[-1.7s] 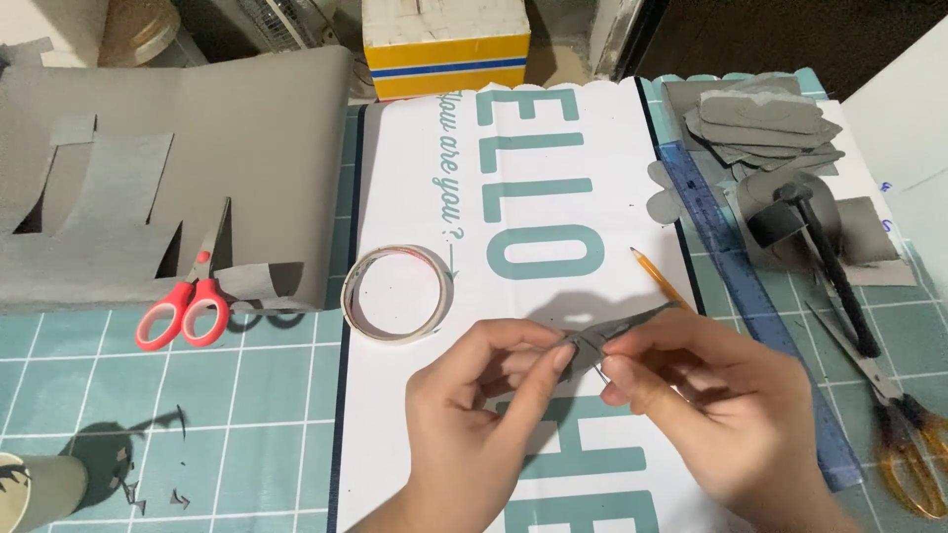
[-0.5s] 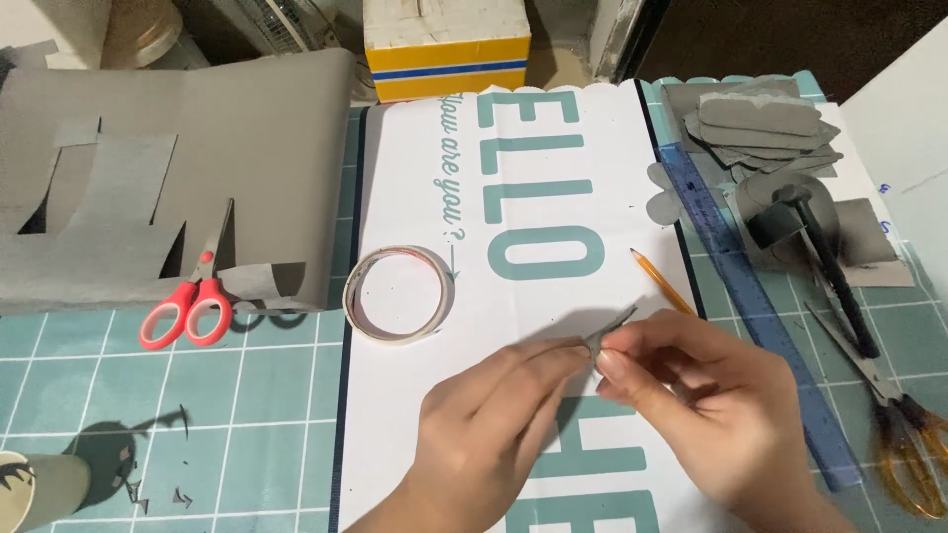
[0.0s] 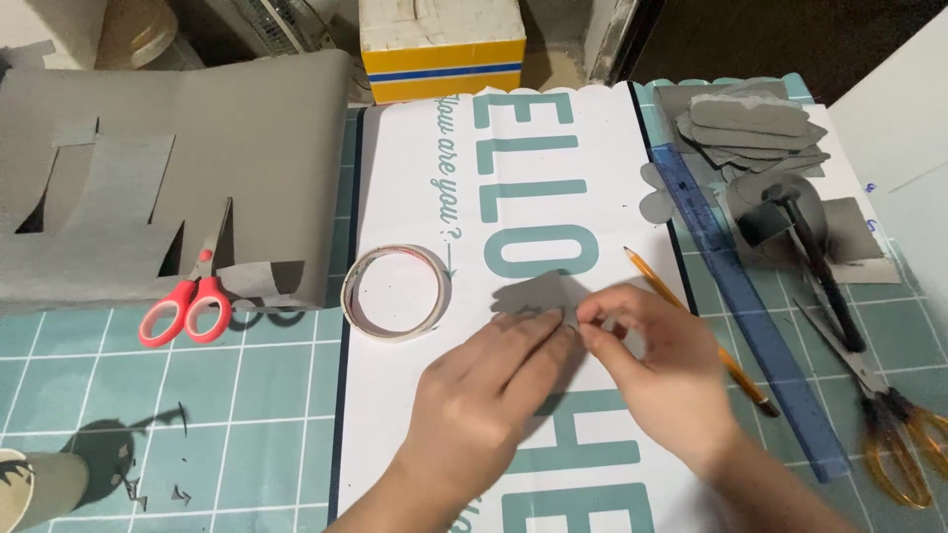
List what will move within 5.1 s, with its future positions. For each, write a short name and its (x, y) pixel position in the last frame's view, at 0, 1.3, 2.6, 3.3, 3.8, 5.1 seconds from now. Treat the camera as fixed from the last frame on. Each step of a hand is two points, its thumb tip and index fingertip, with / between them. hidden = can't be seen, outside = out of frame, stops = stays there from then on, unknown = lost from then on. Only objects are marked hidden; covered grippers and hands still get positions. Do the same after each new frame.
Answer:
gray scalloped fabric piece: (551, 323) (535, 288) (555, 292) (577, 317) (621, 394) (575, 353)
sewing needle: hidden hidden hidden (622, 306) (644, 308) (669, 403)
left hand: (554, 349)/(569, 330) (544, 319)/(557, 302) (575, 337)/(592, 333) (589, 360)/(611, 368) (594, 351)/(603, 333) (614, 409)/(616, 377)
right hand: (588, 327)/(582, 324) (567, 328)/(562, 319) (598, 302)/(594, 313) (632, 297)/(641, 298) (693, 240)/(698, 253) (608, 381)/(620, 374)

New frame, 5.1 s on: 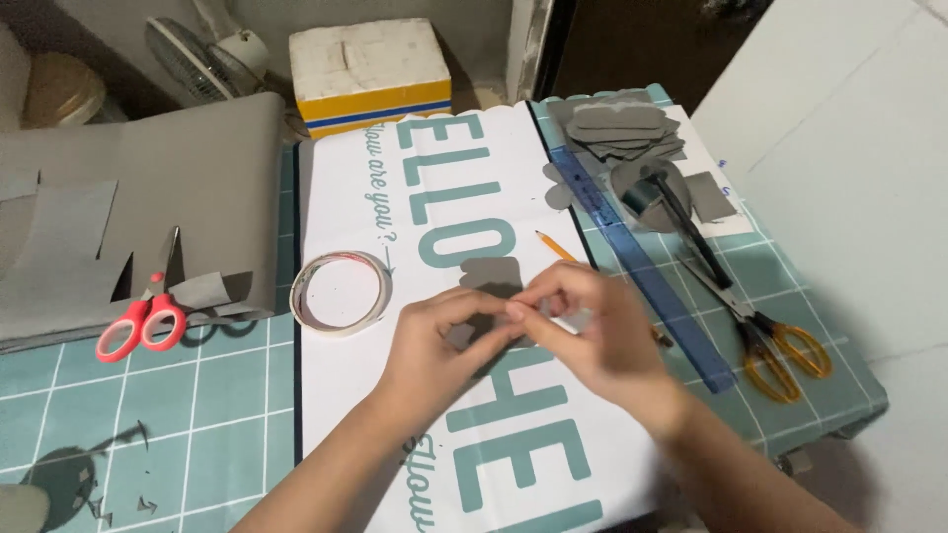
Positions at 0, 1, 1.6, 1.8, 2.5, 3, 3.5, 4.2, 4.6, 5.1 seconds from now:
orange-handled scissors: (744, 312) (865, 417) (547, 374) (538, 358) (608, 359) (592, 353) stops
left hand: (522, 335)/(520, 310) (495, 299)/(495, 290) (505, 302)/(506, 296) (506, 306)/(505, 299) (480, 293)/(484, 289) (502, 316)/(506, 315) (498, 315)/(501, 303) (492, 306)/(493, 293) (486, 321)/(471, 303) (526, 334)/(525, 325)
right hand: (516, 316)/(524, 310) (851, 456)/(851, 430) (615, 367)/(561, 461) (586, 368)/(557, 448) (623, 407)/(655, 385) (522, 335)/(523, 341) (283, 351)/(277, 347) outside (570, 316)/(564, 309) (542, 328)/(547, 328)

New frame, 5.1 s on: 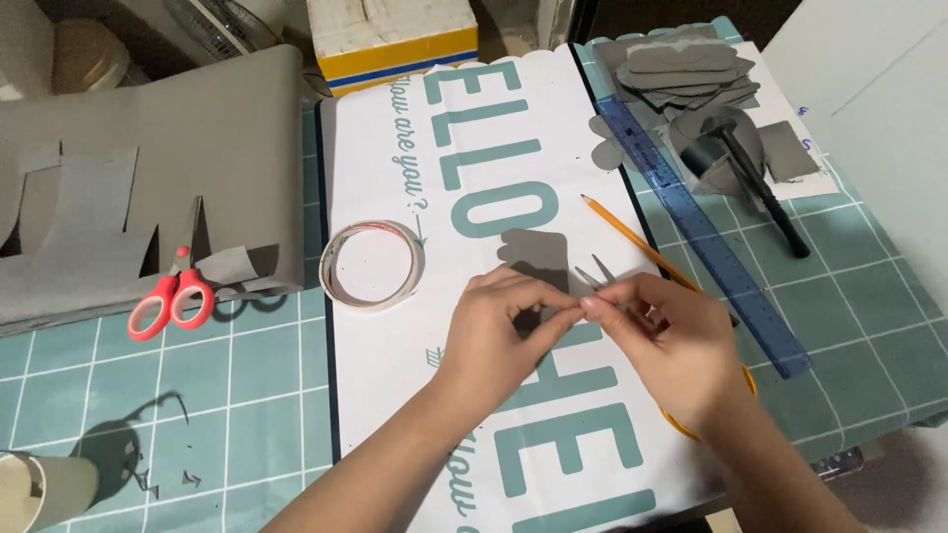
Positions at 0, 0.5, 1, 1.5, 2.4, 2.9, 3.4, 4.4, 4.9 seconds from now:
orange-handled scissors: (644, 329) (644, 329) (644, 329) (644, 329) (644, 329) (644, 329) (644, 329) (696, 413) (622, 395)
left hand: (575, 315)/(574, 305) (583, 330)/(577, 309) (567, 299)/(566, 291) (554, 293)/(551, 288) (549, 290)/(547, 307) (535, 277)/(533, 286) (572, 310)/(569, 296) (555, 299)/(562, 306) (560, 301)/(563, 309)
right hand: (591, 307)/(596, 306) (583, 290)/(597, 301) (572, 299)/(574, 292) (572, 310)/(574, 299) (588, 296)/(593, 294) (592, 293)/(602, 294) (595, 273)/(589, 272) (749, 468)/(724, 469) (699, 406)/(661, 501)

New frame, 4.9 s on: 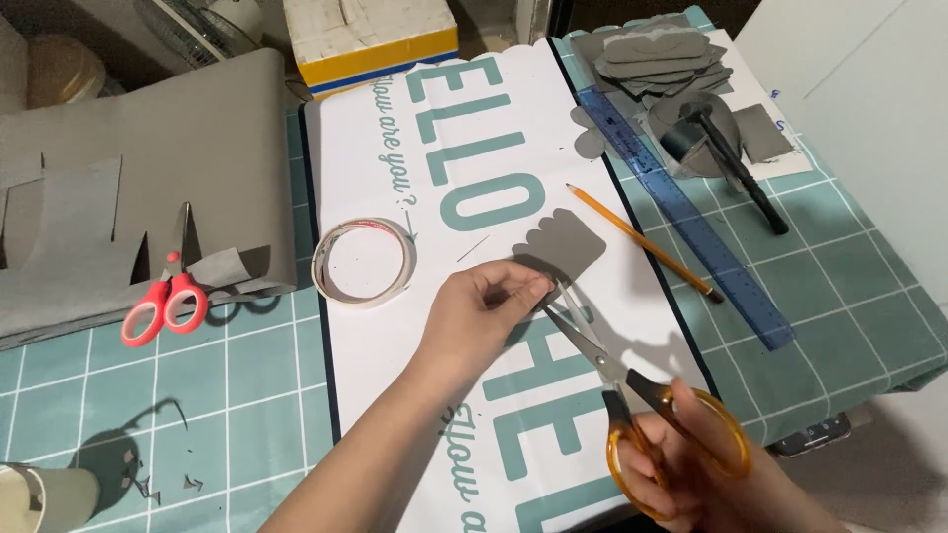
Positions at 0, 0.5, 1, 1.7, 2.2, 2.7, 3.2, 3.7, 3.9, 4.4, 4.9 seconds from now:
orange-handled scissors: (612, 372) (606, 359) (606, 359) (652, 343) (655, 336) (656, 335) (655, 338) stops
left hand: (547, 284)/(551, 291) (553, 296)/(556, 301) (559, 305)/(560, 306) (22, 438)/(3, 431) unknown
right hand: (686, 377)/(654, 470) (667, 368)/(652, 451) (677, 369)/(666, 444) (687, 408)/(707, 407) (699, 390)/(710, 365) (732, 368)/(734, 379) (723, 368)/(723, 372) (723, 369)/(727, 376) (711, 376)/(727, 376) (698, 388)/(732, 383) (698, 385)/(729, 379)

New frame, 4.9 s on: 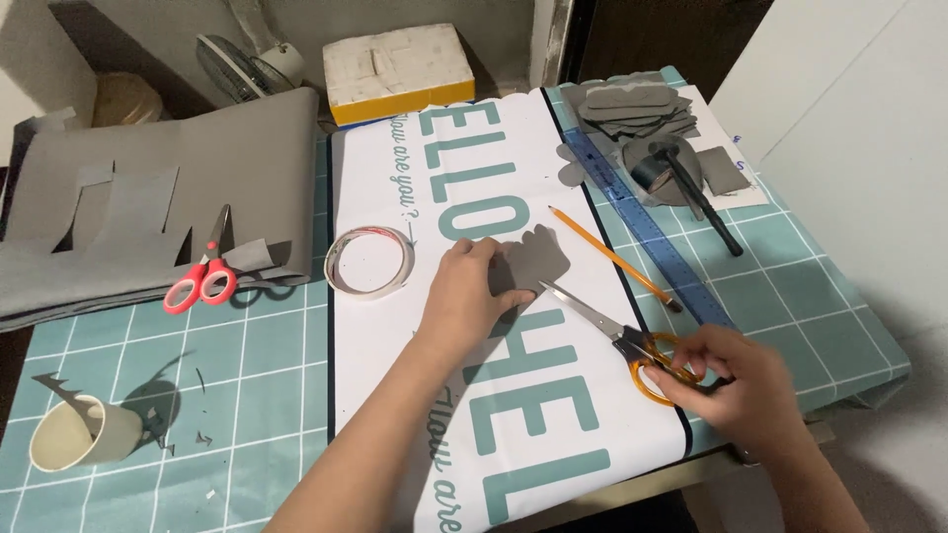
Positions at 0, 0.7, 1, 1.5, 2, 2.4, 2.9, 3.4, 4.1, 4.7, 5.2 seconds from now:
gray scalloped fabric piece: (527, 265) (519, 258) (518, 257) (519, 251) (518, 256) (518, 259) (509, 238) (506, 233) (505, 236) (507, 241) (516, 242)
orange-handled scissors: (618, 333) (619, 329) (618, 331) (619, 323) (615, 326) (617, 326) (624, 329) (624, 326) (650, 352) (740, 288) hidden
left hand: (529, 295)/(505, 250) (500, 259)/(498, 254) (497, 254)/(494, 250) (496, 251)/(493, 246) (497, 252)/(495, 247) (499, 253)/(495, 246) (480, 222)/(482, 234) (476, 216)/(477, 231) (475, 220)/(476, 234) (483, 222)/(485, 235) (491, 222)/(494, 235)
right hand: (653, 376)/(679, 372) (652, 371)/(667, 364) (652, 373)/(665, 365) (653, 367)/(671, 364) (651, 365)/(667, 363) (652, 372)/(664, 364) (661, 369)/(674, 366) (662, 368)/(677, 367) (689, 404)/(730, 405) (759, 329)/(788, 327) (592, 219)/(595, 213)

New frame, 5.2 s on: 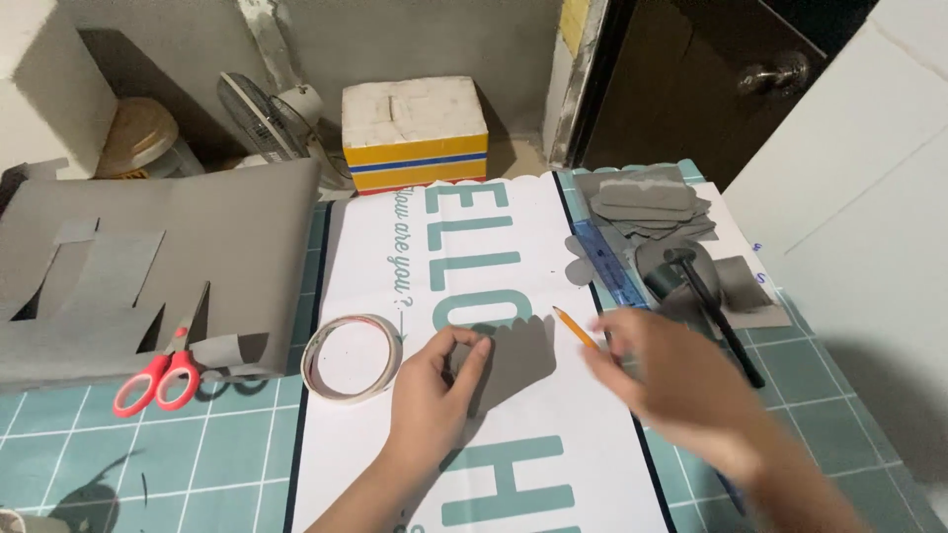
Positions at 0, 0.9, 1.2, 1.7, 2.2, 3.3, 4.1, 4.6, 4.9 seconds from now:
gray scalloped fabric piece: (508, 361) (516, 370) (515, 368) (478, 348) (479, 366) (489, 361) (485, 378) stops
spool of dark thread: (665, 278) (659, 281) (660, 279) (525, 351) (505, 375) (519, 372) (518, 369) (533, 394) (533, 394)
left hand: (481, 346)/(484, 356) (486, 366)/(490, 363) (481, 366)/(488, 364) (476, 353)/(481, 317) (495, 361)/(501, 349) (526, 399)/(525, 388) (438, 332)/(443, 331) (433, 372)/(439, 358) (443, 368)/(441, 358)
right hand: (592, 355)/(596, 340) (647, 293)/(667, 266) (649, 288)/(669, 267) (540, 340)/(511, 327) (521, 376)/(495, 342) (518, 387)/(511, 378) (528, 359)/(532, 362) (515, 380)/(521, 386) (521, 370)/(521, 374)

